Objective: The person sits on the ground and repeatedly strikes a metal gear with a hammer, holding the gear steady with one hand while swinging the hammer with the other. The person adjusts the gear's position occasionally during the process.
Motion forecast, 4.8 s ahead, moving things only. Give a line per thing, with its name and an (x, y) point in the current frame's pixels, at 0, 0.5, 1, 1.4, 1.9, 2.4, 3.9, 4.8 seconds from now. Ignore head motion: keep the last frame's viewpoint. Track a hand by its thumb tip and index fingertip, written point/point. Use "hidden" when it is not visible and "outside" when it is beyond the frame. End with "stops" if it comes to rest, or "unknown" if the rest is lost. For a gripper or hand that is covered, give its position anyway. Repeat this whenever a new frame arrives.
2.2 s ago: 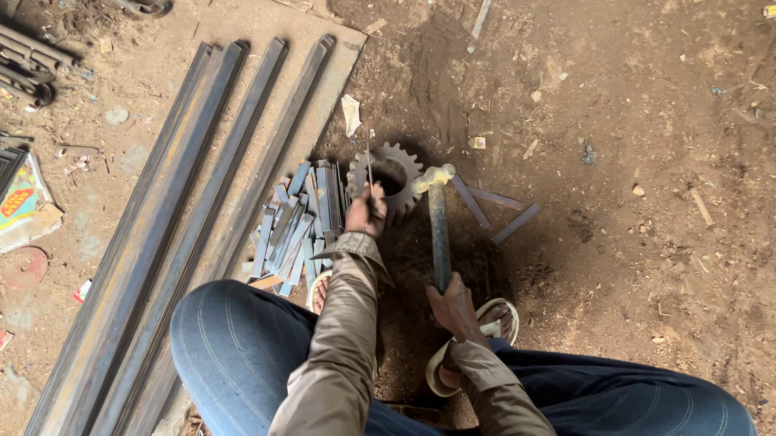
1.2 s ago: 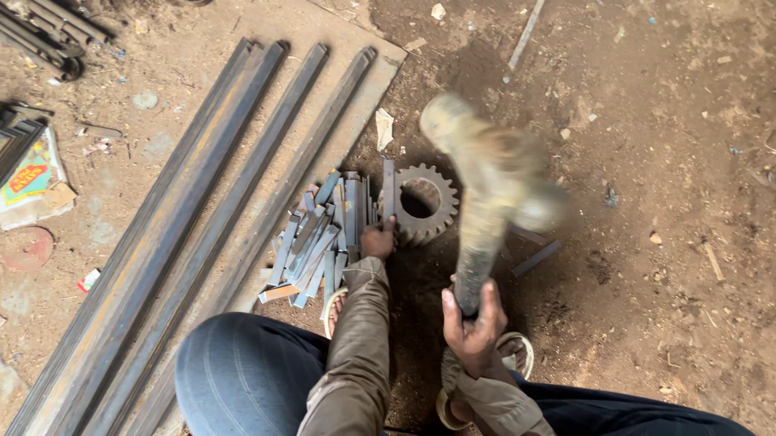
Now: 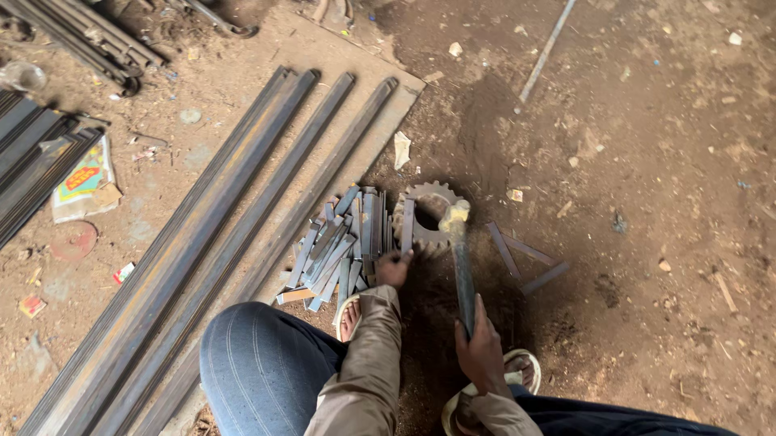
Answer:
short flat metal strip: (407, 226) (430, 194) (409, 220) (404, 218) (402, 217) (404, 212) (423, 214) (432, 209)
left hand: (412, 250)/(405, 256) (402, 204)/(413, 208) (402, 227)/(409, 220) (403, 224)/(408, 231) (396, 232)/(402, 230) (397, 230)/(394, 232) (419, 221)/(426, 229) (424, 232)/(415, 245)
right hand: (458, 319)/(480, 292) (459, 331)/(482, 303) (457, 335)/(477, 304) (450, 333)/(472, 301) (450, 336)/(472, 302) (451, 335)/(473, 302) (448, 337)/(469, 303) (452, 332)/(459, 346)

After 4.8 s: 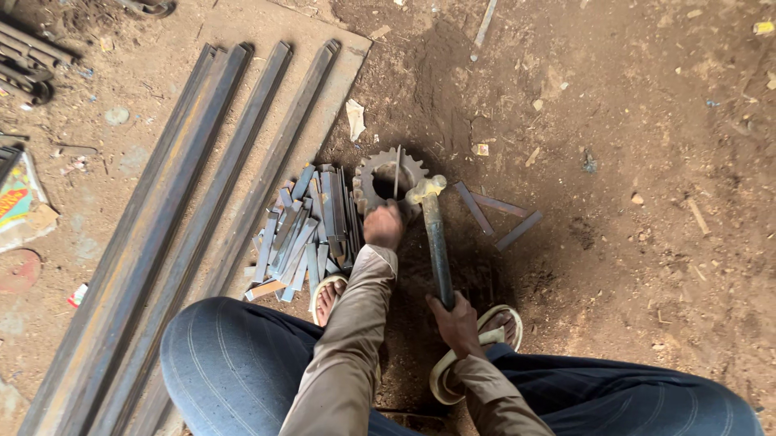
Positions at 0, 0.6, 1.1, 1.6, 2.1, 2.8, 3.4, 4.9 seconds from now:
ball-peen hammer: (434, 233) (468, 239) (518, 182) (461, 190) (441, 205) (441, 220) (435, 222) (433, 223)
short flat metal strip: (396, 176) (398, 175) (397, 183) (387, 181) (397, 184) (392, 186) (383, 180) (381, 180)
left hand: (391, 200)/(385, 215) (394, 209)/(390, 216) (392, 212)/(387, 217) (393, 210)/(385, 219) (395, 210)/(402, 221) (398, 227)/(368, 207) (376, 202)/(360, 208) (387, 208)/(364, 207)
right hand: (431, 297)/(440, 309) (433, 291)/(450, 275) (450, 259)/(464, 249) (441, 261)/(452, 262) (433, 278)/(446, 268) (443, 285)/(458, 287) (436, 290)/(448, 288) (428, 291)/(442, 288)

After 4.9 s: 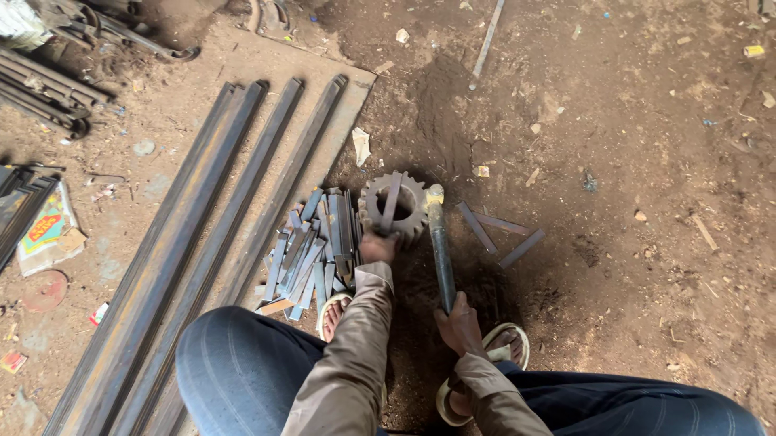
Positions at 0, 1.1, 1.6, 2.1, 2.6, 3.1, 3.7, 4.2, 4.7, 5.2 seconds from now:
ball-peen hammer: (440, 242) (444, 243) (443, 242) (403, 232) (410, 197) (449, 246) (451, 251) (449, 245) (443, 243) (437, 246)
short flat metal strip: (390, 202) (373, 196) (376, 199) (374, 201) (379, 219) (379, 223) (522, 234) (515, 246) stops
left hand: (396, 229)/(374, 229) (380, 223)/(379, 235) (381, 219)/(364, 232) (385, 228)/(386, 241) (392, 243)/(391, 257) (390, 239)/(387, 242) (413, 229)/(395, 236) (366, 262)/(357, 265) (363, 258)/(357, 259) (367, 201)/(366, 215)
right hand: (436, 310)/(450, 306) (439, 309)/(453, 307) (438, 307)/(448, 309) (409, 291)/(423, 292) (411, 268)/(421, 265) (449, 304)/(457, 311) (451, 303)/(469, 312) (449, 304)/(469, 312) (441, 304)/(460, 310) (434, 306)/(451, 311)

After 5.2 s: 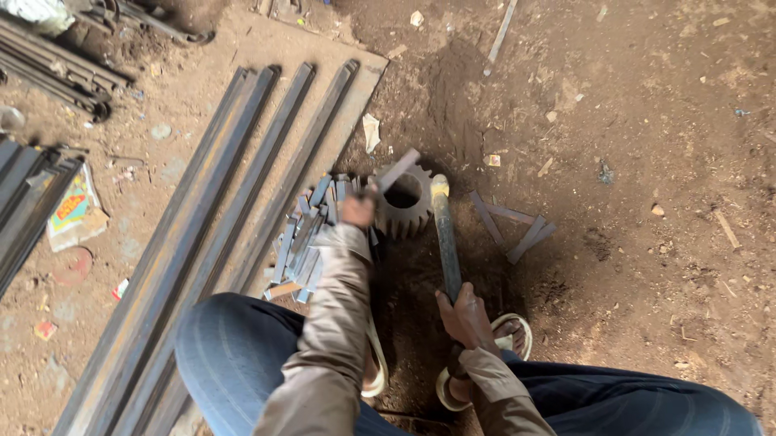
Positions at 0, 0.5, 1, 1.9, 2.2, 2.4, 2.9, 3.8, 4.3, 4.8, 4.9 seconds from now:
ball-peen hammer: (445, 234) (447, 236) (457, 240) (455, 215) (450, 225) (454, 224) (452, 228) (448, 228) (450, 226) (459, 196) (440, 206)
short flat metal strip: (394, 173) (394, 181) (405, 183) (403, 181) (398, 179) (397, 176) (399, 179) (401, 178) (408, 179) stops
left hand: (376, 185)/(374, 199) (393, 183)/(405, 199) (406, 211)/(403, 220) (405, 199)/(398, 204) (397, 182)/(404, 190) (396, 190)/(380, 201) (396, 211)/(384, 201) (387, 178)/(391, 183) (405, 199)/(400, 205) (403, 211)/(393, 207) (403, 212)/(394, 205)
right hand: (439, 295)/(456, 300) (438, 301)/(461, 305) (442, 298)/(454, 299) (444, 277)/(458, 282) (443, 286)/(454, 290) (446, 288)/(457, 289) (444, 291)/(458, 291) (442, 291)/(452, 289) (446, 277)/(458, 283) (442, 267)/(455, 256) (431, 266)/(443, 258)

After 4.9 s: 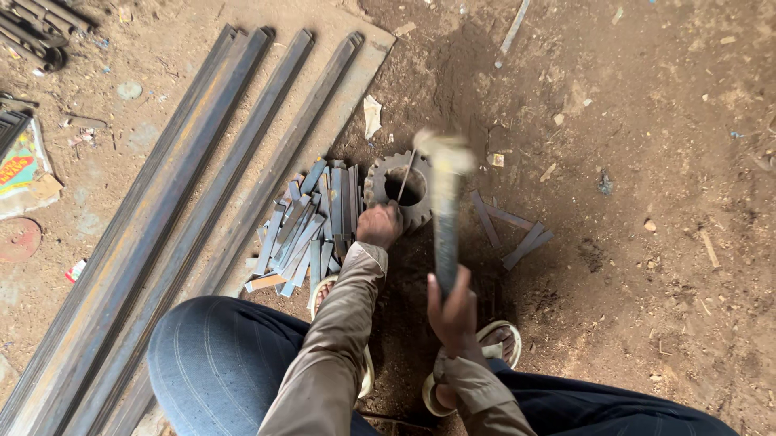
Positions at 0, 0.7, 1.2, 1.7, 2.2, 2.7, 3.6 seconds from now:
ball-peen hammer: (445, 212) (444, 230) (448, 230) (442, 232) (437, 234) (443, 237) (436, 173)
short flat metal strip: (405, 177) (394, 179) (396, 167) (390, 167) (383, 165) (373, 184) (376, 197)
left hand: (398, 210)/(388, 203) (386, 187)/(398, 202) (388, 188)/(372, 197) (387, 192)/(366, 202) (365, 178)/(349, 190) (362, 207)/(362, 217) (374, 226)/(375, 240)
right hand: (433, 275)/(445, 266) (436, 285)/(454, 277) (434, 286)/(448, 282) (428, 291)/(440, 284) (427, 294)/(441, 286) (423, 288)/(435, 284) (436, 268)/(441, 241)

